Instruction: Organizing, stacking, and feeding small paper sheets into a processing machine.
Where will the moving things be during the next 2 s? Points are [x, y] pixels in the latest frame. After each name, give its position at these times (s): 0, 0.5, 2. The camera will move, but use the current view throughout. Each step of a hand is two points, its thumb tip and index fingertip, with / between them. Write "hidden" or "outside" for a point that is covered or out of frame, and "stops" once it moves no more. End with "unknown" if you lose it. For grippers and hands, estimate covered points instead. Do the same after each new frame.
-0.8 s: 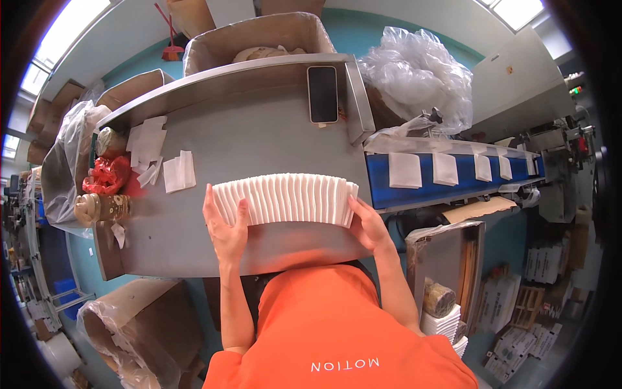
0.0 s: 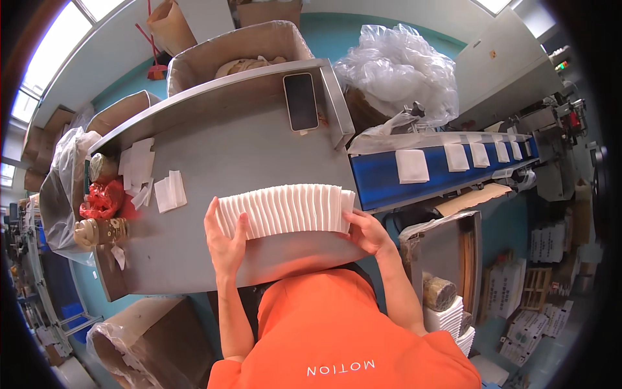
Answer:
left hand: [243, 215]/[214, 200] [259, 226]/[237, 209] [203, 232]/[207, 220]
right hand: [344, 212]/[336, 208] [311, 224]/[320, 207] [354, 215]/[349, 212]

